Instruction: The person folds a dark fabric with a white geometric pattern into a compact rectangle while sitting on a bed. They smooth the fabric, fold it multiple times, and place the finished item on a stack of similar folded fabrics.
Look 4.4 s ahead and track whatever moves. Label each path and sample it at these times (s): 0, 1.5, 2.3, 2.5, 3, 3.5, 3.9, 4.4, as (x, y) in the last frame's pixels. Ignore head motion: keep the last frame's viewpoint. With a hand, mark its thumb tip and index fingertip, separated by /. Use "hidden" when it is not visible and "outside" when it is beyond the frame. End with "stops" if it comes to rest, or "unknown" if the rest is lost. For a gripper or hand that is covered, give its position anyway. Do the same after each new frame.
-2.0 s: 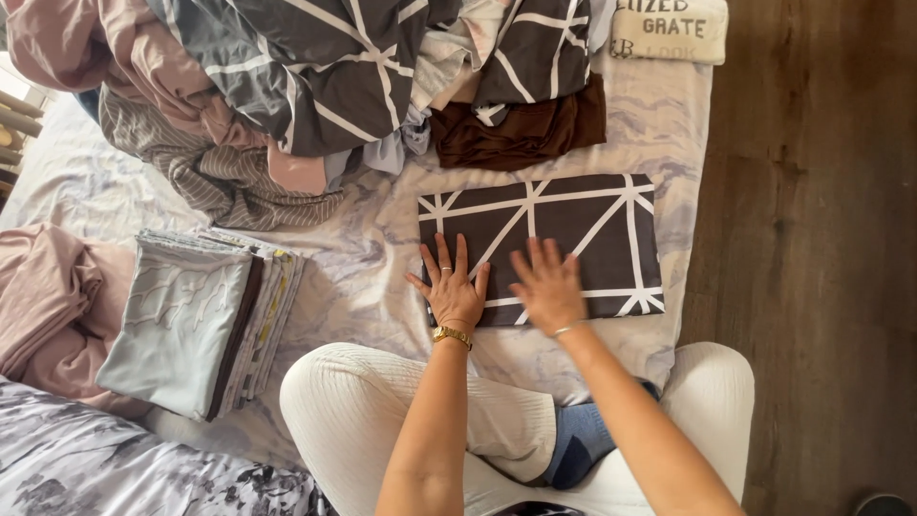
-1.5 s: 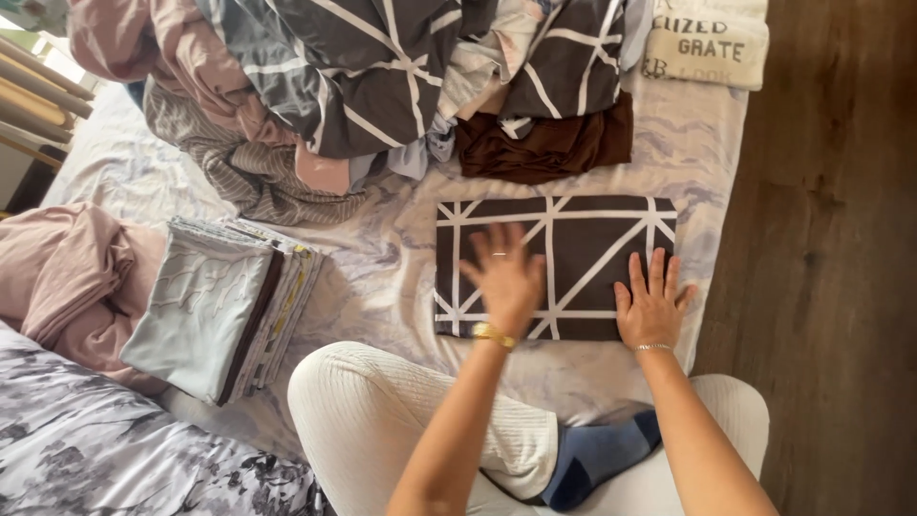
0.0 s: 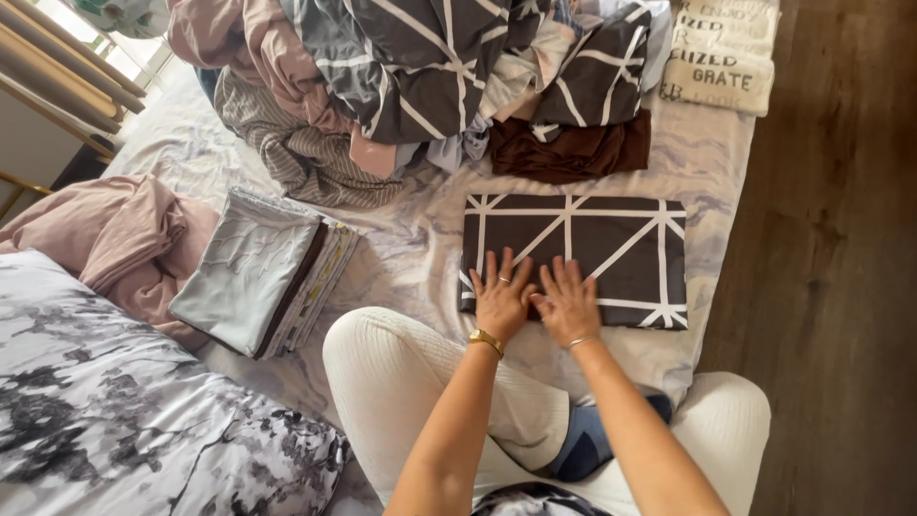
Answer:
dark fabric with white geometric pattern: (575, 259) (581, 257) (593, 250) (630, 245) (633, 260) (636, 265) (641, 268) (627, 261)
left hand: (533, 286)/(530, 259) (507, 271)/(495, 272) (561, 288)/(549, 258) (686, 325)/(661, 249) (606, 346)/(606, 290) (593, 312)/(563, 281) (593, 312)/(580, 311) (553, 255)/(530, 212)
right hand: (531, 297)/(541, 265) (561, 274)/(571, 241) (663, 249)/(617, 241) (719, 271)/(676, 265) (673, 266)/(680, 251) (689, 291)/(703, 295) (662, 313)/(688, 330) (699, 257)/(704, 242)

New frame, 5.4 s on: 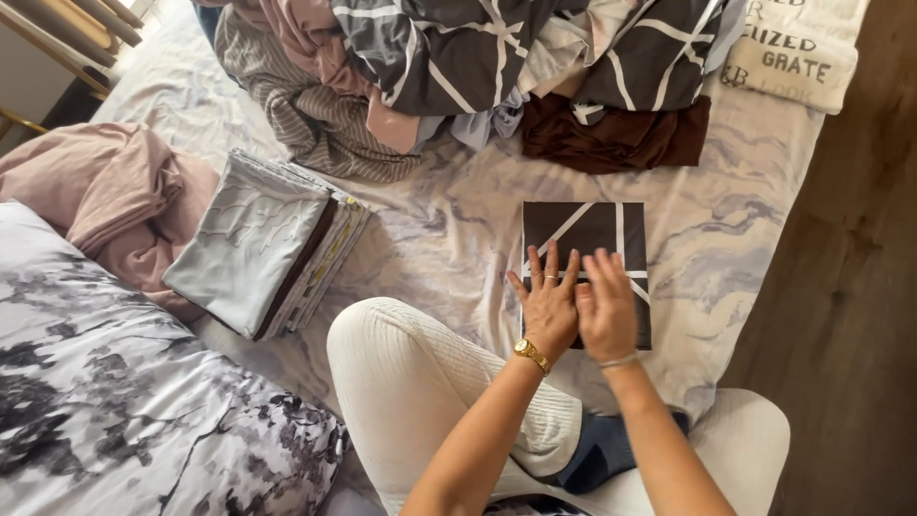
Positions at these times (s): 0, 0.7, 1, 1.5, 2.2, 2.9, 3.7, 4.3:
dark fabric with white geometric pattern: (586, 269) (586, 269) (586, 269) (586, 269) (588, 290) (430, 222) (263, 236) (243, 236)
left hand: (583, 289)/(577, 253) (570, 269)/(560, 237) (562, 240)/(559, 210) (566, 244)/(556, 211) (579, 247)/(571, 213) (459, 238)/(470, 252) (227, 285)/(218, 284) (187, 281)/(138, 281)
right hand: (581, 284)/(585, 256) (627, 272)/(650, 241) (560, 230)/(570, 208) (633, 212)/(655, 190) (654, 301)/(684, 280) (548, 283)/(517, 256) (335, 201)/(335, 181) (292, 210)/(271, 180)

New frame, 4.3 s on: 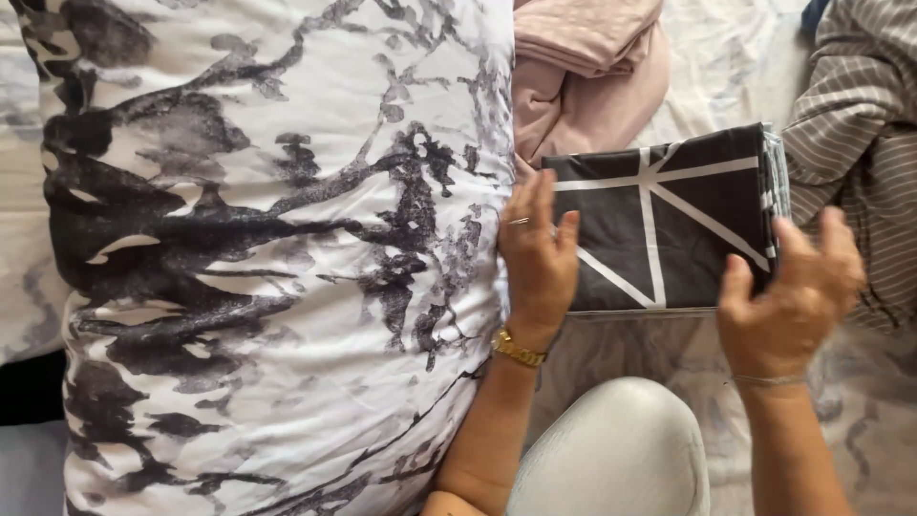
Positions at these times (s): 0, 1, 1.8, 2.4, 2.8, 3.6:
left hand: (575, 213)/(548, 173) (629, 194)/(606, 151) (820, 405)/(863, 344) outside outside outside
right hand: (739, 262)/(780, 225) (788, 213)/(808, 179) outside outside outside outside

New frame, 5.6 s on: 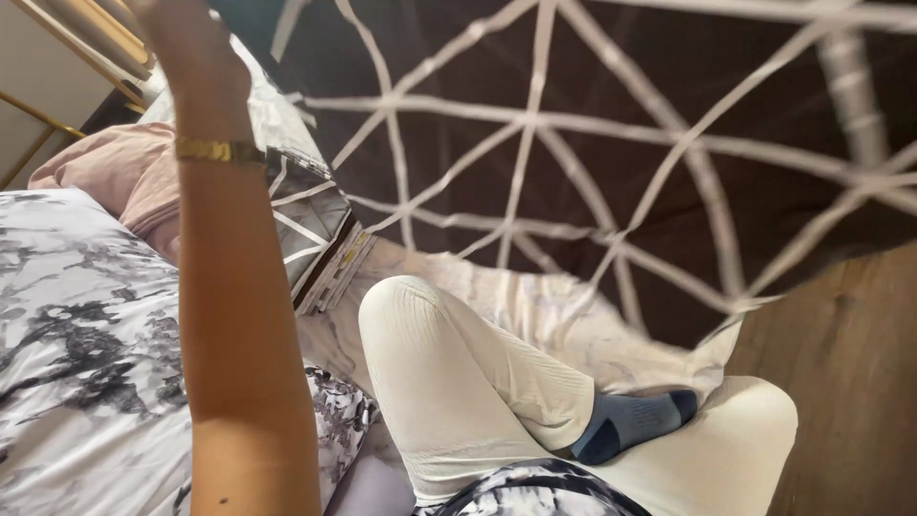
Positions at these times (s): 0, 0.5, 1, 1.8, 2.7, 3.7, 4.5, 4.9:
dark fabric with white geometric pattern: (587, 158) (599, 285) (572, 321) (557, 279) (603, 290) (590, 296) (580, 347) (586, 338)
dark brown cloth: (621, 139) (621, 139) (621, 139) (652, 111) (679, 93) stops
left hand: outside (267, 321)/(275, 317) (298, 322)/(319, 339) (396, 305)/(389, 300) (512, 322)/(509, 296) (494, 383)/(501, 368) (310, 367)/(326, 349) (313, 252)/(337, 233)

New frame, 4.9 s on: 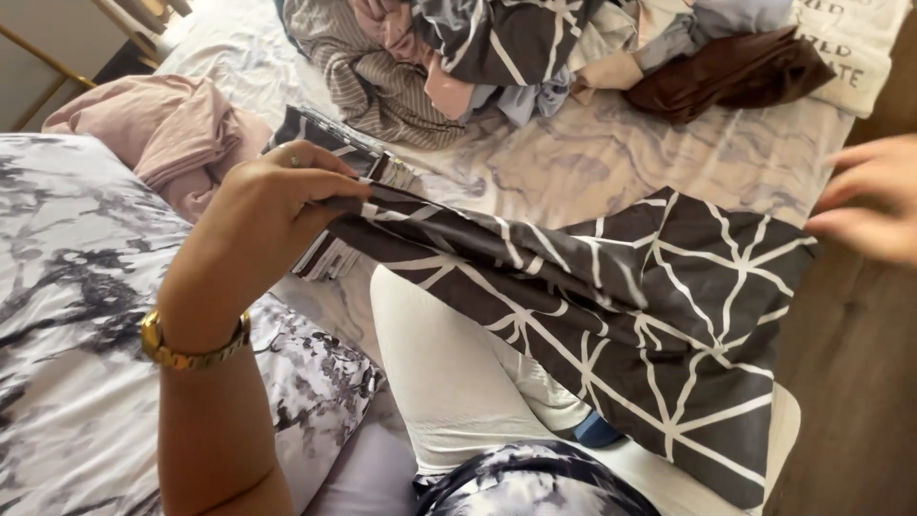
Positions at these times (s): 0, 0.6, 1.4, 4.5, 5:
dark fabric with white geometric pattern: (616, 315) (602, 306) (599, 306) (633, 334) (634, 302)
left hand: (341, 207)/(367, 189) (318, 242)/(347, 217) (305, 216)/(332, 197) (401, 351)/(427, 315) (511, 164)/(517, 160)
right hand: (775, 245)/(779, 229) (638, 315)/(635, 317) (662, 277)/(655, 271) unknown

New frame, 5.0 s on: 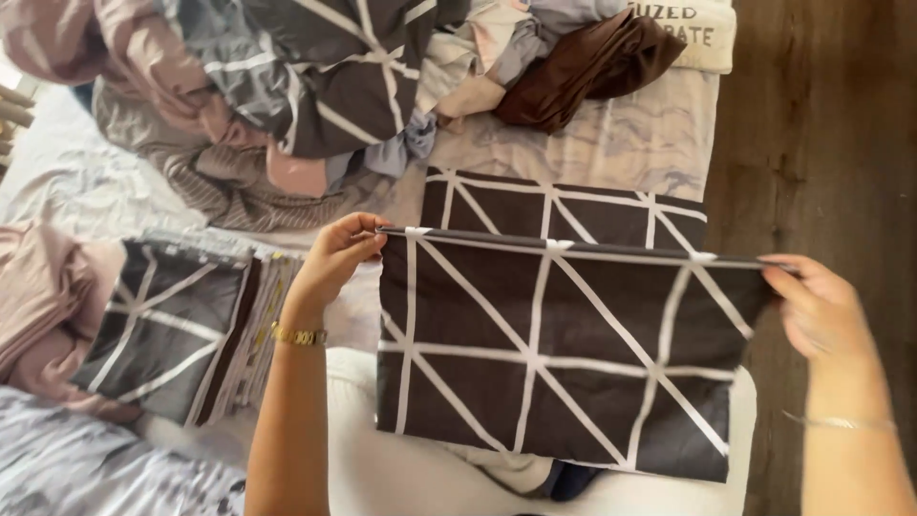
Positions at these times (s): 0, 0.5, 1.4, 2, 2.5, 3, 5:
dark fabric with white geometric pattern: (559, 337) (568, 309) (566, 301) (583, 190) (593, 405) (532, 285) (553, 243)
left hand: (384, 239)/(390, 231) (427, 189)/(430, 183) (403, 191)/(408, 182) (233, 141)/(217, 110) (347, 405)/(323, 378) (429, 413)/(420, 379) (387, 405)/(388, 396)
right hand: (770, 273)/(766, 261) (698, 220)/(702, 214) (717, 199)/(721, 189) unknown

